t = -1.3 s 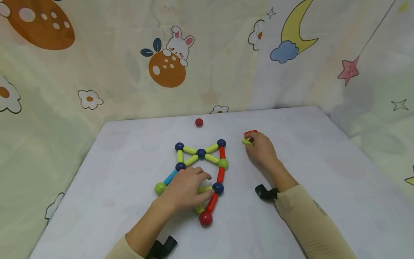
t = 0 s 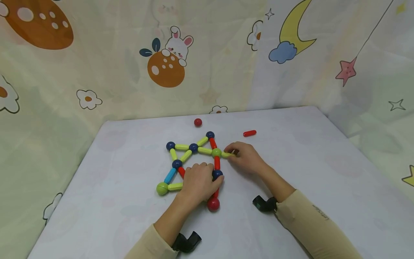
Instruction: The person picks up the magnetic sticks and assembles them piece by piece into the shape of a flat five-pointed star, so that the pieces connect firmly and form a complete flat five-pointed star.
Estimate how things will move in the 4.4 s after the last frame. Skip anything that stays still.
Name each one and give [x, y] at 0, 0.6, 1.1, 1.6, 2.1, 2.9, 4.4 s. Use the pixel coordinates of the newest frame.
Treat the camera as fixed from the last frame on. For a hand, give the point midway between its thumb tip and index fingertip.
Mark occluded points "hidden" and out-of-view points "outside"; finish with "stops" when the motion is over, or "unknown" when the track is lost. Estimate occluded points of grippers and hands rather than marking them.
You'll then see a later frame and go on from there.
red magnetic ball: [198, 122] [198, 122] [198, 122] [198, 122] [199, 126] [213, 122] [238, 152]
right hand: [229, 155] [221, 144] [205, 123] [201, 122] [198, 127] [213, 121] [239, 152]

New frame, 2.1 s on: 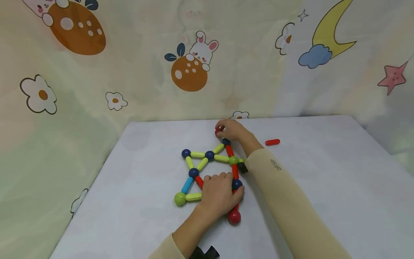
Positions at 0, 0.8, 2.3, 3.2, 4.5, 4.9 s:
red magnetic ball: [219, 132] [234, 129] [260, 163] stops
red magnetic stick: [272, 142] [272, 142] [272, 142] [272, 142] [273, 153] [269, 155]
left hand: [239, 186] [239, 186] [238, 187] [247, 160] [243, 186] [242, 183]
right hand: [218, 132] [234, 128] [261, 162] [261, 162] [273, 152] [269, 157]

